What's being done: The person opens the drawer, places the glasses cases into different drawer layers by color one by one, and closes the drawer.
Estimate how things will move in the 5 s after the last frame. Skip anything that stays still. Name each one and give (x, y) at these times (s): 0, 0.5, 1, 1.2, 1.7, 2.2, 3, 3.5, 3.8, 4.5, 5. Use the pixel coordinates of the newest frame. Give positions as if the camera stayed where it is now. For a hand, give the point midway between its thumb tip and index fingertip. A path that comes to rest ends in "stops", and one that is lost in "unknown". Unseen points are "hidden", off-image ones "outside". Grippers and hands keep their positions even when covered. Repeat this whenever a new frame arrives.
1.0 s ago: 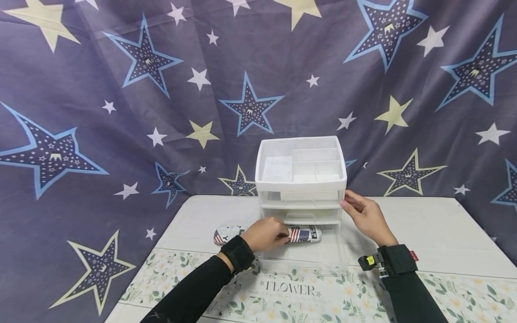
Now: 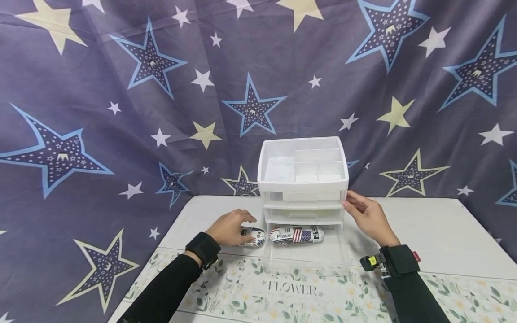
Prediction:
flag and newsprint glasses case: (243, 236) (241, 235) (241, 235) (240, 235) (238, 233) (242, 229) (270, 222) (289, 225) (296, 231) (306, 242) (305, 246)
left hand: (246, 229) (240, 233) (235, 237) (235, 237) (231, 235) (233, 231) (261, 224) (277, 227) (287, 231) (298, 243) (299, 246)

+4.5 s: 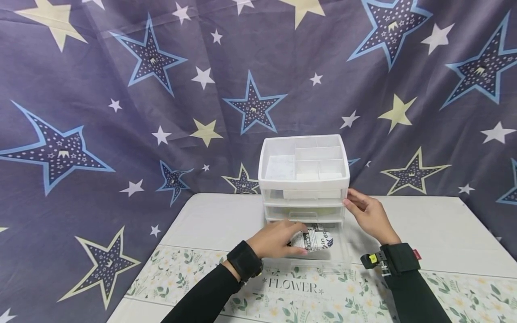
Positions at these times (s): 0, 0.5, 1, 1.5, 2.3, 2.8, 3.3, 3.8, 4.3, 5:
flag and newsprint glasses case: (306, 240) (306, 244) (304, 245) (302, 245) (301, 248) (301, 247) (299, 247) stops
left hand: (298, 241) (299, 244) (297, 244) (293, 247) (292, 248) (296, 248) (305, 258) (306, 262) stops

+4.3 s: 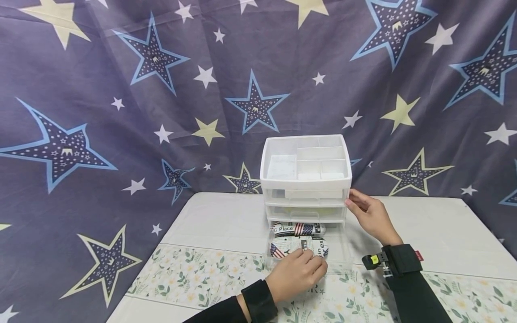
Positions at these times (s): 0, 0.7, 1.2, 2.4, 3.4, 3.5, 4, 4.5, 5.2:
flag and newsprint glasses case: (299, 246) (299, 246) (299, 246) (297, 233) (298, 227) (298, 226) (298, 224) (294, 223) hidden
clear plastic drawer: (308, 249) (307, 248) (307, 247) (306, 241) (306, 235) (306, 234) (306, 231) stops
left hand: (312, 262) (310, 263) (310, 262) (305, 246) (304, 236) (305, 235) (304, 229) (304, 227) (305, 225)

